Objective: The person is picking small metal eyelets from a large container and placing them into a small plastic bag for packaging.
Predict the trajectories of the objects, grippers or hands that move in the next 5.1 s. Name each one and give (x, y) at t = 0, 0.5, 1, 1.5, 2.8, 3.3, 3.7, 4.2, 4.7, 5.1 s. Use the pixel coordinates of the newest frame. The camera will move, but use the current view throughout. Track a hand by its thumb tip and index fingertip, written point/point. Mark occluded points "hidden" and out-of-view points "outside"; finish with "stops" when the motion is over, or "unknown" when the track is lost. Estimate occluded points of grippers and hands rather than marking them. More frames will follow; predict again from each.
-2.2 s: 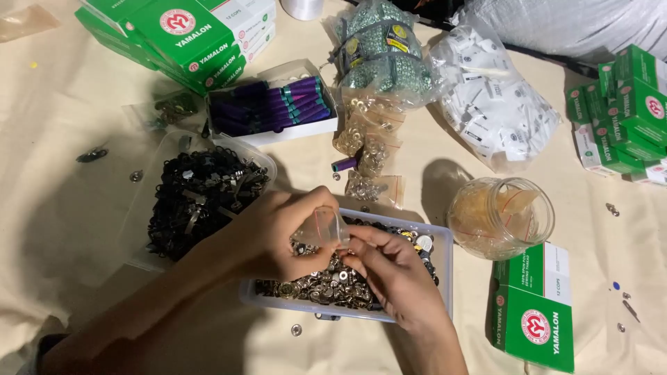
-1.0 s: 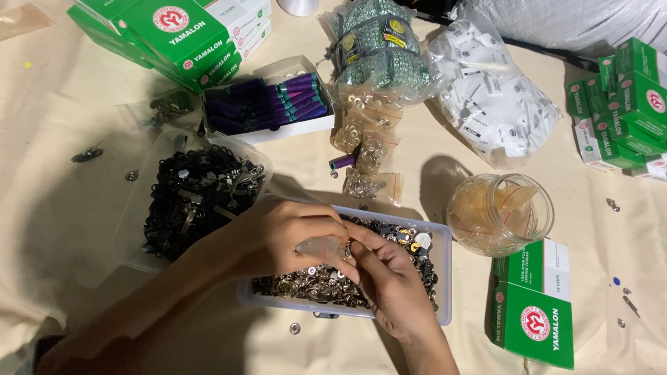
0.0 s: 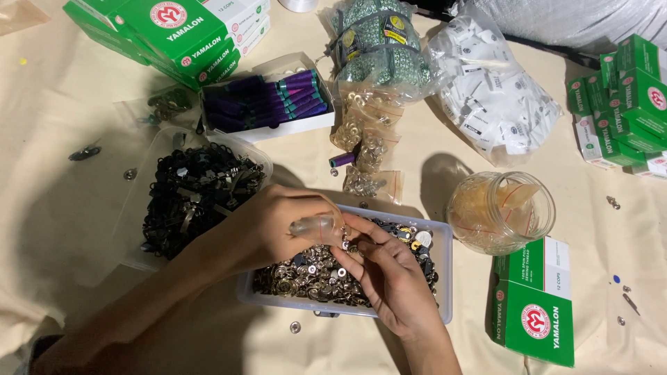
small clear zip bag: (317, 229) (321, 244) (318, 239) (311, 236) (318, 246) (327, 238) (326, 240) (324, 240) (330, 249) (317, 214)
bunch of metal eyelets: (348, 241) (350, 249) (350, 248) (351, 246) (340, 250) (367, 227) hidden hidden hidden hidden
left hand: (333, 235)/(333, 227) (339, 252)/(353, 234) (325, 248)/(332, 234) (318, 247)/(329, 232) (330, 249)/(331, 237) (352, 257)/(343, 218) (336, 246)/(344, 218) (338, 254)/(331, 230) (336, 266)/(345, 234) (346, 247)/(339, 203)
right hand: (360, 243)/(341, 217) (356, 247)/(337, 220) (358, 252)/(339, 220) (358, 246)/(345, 219) (356, 248)/(339, 218) (385, 236)/(377, 210) (354, 260)/(349, 220) (365, 274)/(358, 246) (341, 266)/(341, 218) (384, 246)/(401, 223)

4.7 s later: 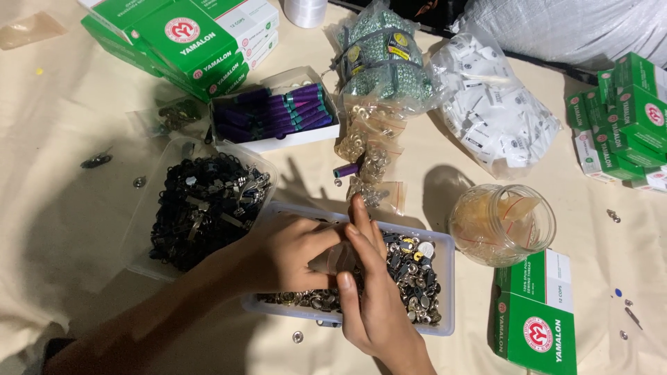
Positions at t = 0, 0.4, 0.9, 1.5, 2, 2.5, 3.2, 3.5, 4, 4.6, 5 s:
small clear zip bag: (333, 258) (323, 224) (301, 209) (309, 221) (316, 216) (326, 227) (323, 234) (320, 231) (316, 228) (313, 228) (313, 223)
left hand: (339, 276)/(349, 244) (351, 257)/(344, 214) (332, 197)/(305, 186) (328, 206)/(328, 198) (334, 219)/(343, 208) (338, 236)/(341, 228) (339, 247)/(345, 233) (338, 242)/(344, 229) (324, 236)/(341, 227) (341, 254)/(340, 233) (339, 244)/(339, 229)
right hand: (346, 276)/(347, 228) (388, 256)/(405, 234) (320, 292)/(325, 281) (368, 275)/(363, 262) (346, 277)/(344, 259) (324, 283)/(325, 252) (327, 263)/(323, 262) (338, 262)/(329, 245) (352, 246)/(330, 234) (351, 250)/(337, 236) (356, 249)/(341, 232)

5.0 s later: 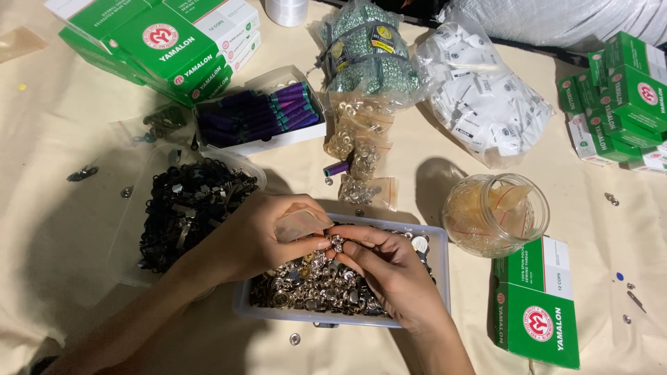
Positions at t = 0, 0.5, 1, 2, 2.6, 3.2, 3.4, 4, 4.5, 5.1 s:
small clear zip bag: (300, 224) (309, 223) (312, 238) (313, 234) (313, 236) (314, 242) (314, 240) (311, 222) (318, 258) hidden
bunch of metal eyelets: (337, 244) (348, 232) (337, 232) (346, 229) (347, 233) (357, 228) (360, 226) (370, 221) (358, 248) hidden
left hand: (328, 244)/(328, 228) (324, 230)/(335, 215) (331, 255)/(326, 232) (334, 253)/(331, 225) (333, 255)/(332, 226) (332, 262)/(333, 232) (335, 259)/(331, 231) (332, 232)/(329, 215) (350, 259)/(358, 239) (354, 265)/(354, 255)
right hand: (346, 248)/(331, 231) (358, 241)/(346, 221) (347, 242)/(334, 221) (357, 241)/(353, 220) (354, 246)/(352, 223) (339, 259)/(347, 234) (347, 251)/(355, 222) (390, 231)/(362, 201) (364, 246)/(344, 209) (380, 233)/(331, 219)

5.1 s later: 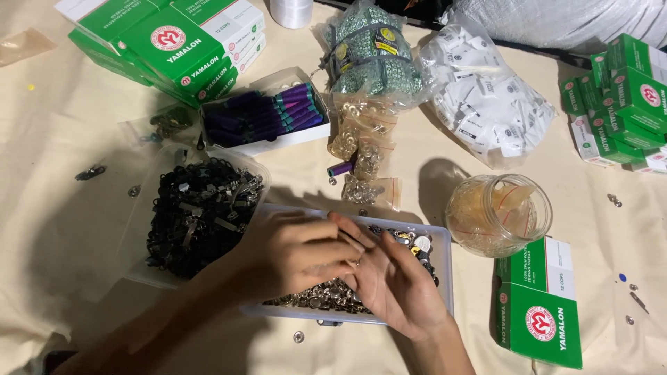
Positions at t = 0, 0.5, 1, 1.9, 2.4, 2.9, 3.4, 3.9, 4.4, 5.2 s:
small clear zip bag: hidden hidden (308, 245) (323, 245) (322, 223) (343, 213) (392, 231) (373, 206) (373, 224) (349, 200)
bunch of metal eyelets: hidden hidden (351, 237) (334, 246) hidden hidden hidden hidden hidden hidden
left hand: (357, 264)/(357, 254) (351, 258)/(345, 259) (341, 234)/(347, 235) (341, 263)/(337, 234) (325, 227)/(340, 212) (363, 234)/(361, 184) (414, 255)/(418, 224) (394, 226)/(392, 204) (395, 248)/(394, 233) (361, 203)/(370, 179)
right hand: (383, 232)/(334, 219) (387, 227)/(323, 220) (356, 240)/(350, 252) (349, 249)/(347, 244) (374, 255)/(346, 245) (399, 250)/(393, 234) (402, 257)/(408, 253) (397, 261)/(389, 244) (392, 273)/(387, 265) (324, 283)/(319, 259)

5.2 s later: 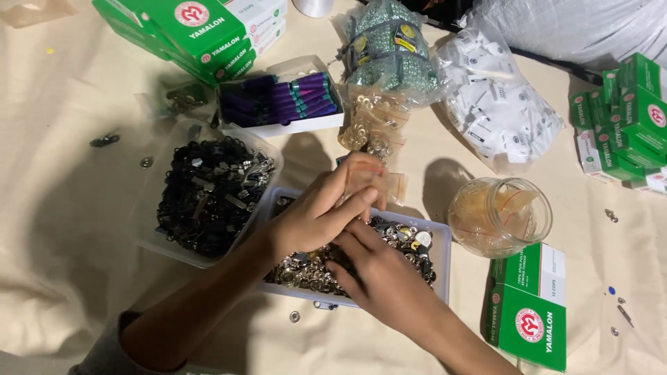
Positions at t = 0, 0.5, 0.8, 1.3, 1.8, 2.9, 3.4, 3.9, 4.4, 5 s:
left hand: (374, 192)/(383, 171) (387, 205)/(386, 192) (386, 202)/(384, 190) (374, 198)/(388, 181) (378, 198)/(388, 186) (381, 200)/(389, 184) (380, 200)/(390, 185) (385, 202)/(376, 200) (380, 191)/(375, 176) (384, 199)/(394, 173)
right hand: (330, 266)/(326, 243) (332, 276)/(324, 263) (385, 280)/(379, 264) (362, 268)/(338, 248) (348, 259)/(341, 249) (341, 257)/(341, 253) (350, 249)/(347, 243) (345, 261)/(358, 252) (357, 251)/(344, 243) (340, 256)/(340, 256)

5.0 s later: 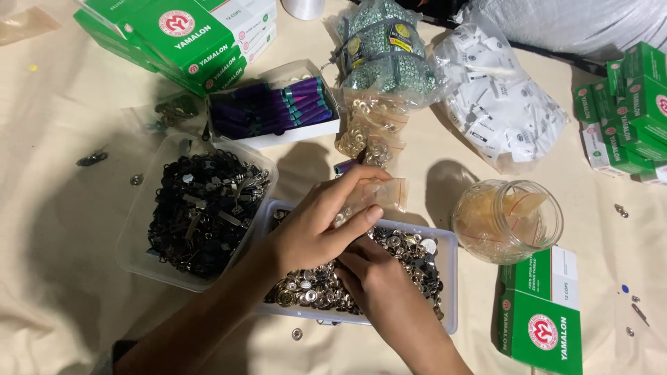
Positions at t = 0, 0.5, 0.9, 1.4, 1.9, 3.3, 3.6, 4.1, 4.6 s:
small clear zip bag: (362, 199) (362, 203) (359, 205) (360, 220) (362, 222) (369, 233) (366, 212) (350, 188) (355, 196)
small metal eyelets: hidden hidden (372, 240) (385, 231) (385, 230) hidden hidden hidden hidden
left hand: (378, 210)/(388, 181) (378, 210)/(387, 180) (380, 212)/(387, 188) (386, 243)/(393, 205) (393, 251)/(392, 214) (381, 255)/(375, 224) (388, 223)/(389, 201) (367, 200)/(373, 170) (379, 208)/(378, 174)
right hand: (335, 268)/(336, 268) (342, 259)/(339, 255) (383, 237)/(374, 234) (391, 236)/(387, 223) (395, 234)/(384, 218) (398, 244)/(416, 220) (414, 243)/(410, 231) (336, 268)/(334, 260) (366, 254)/(368, 250)

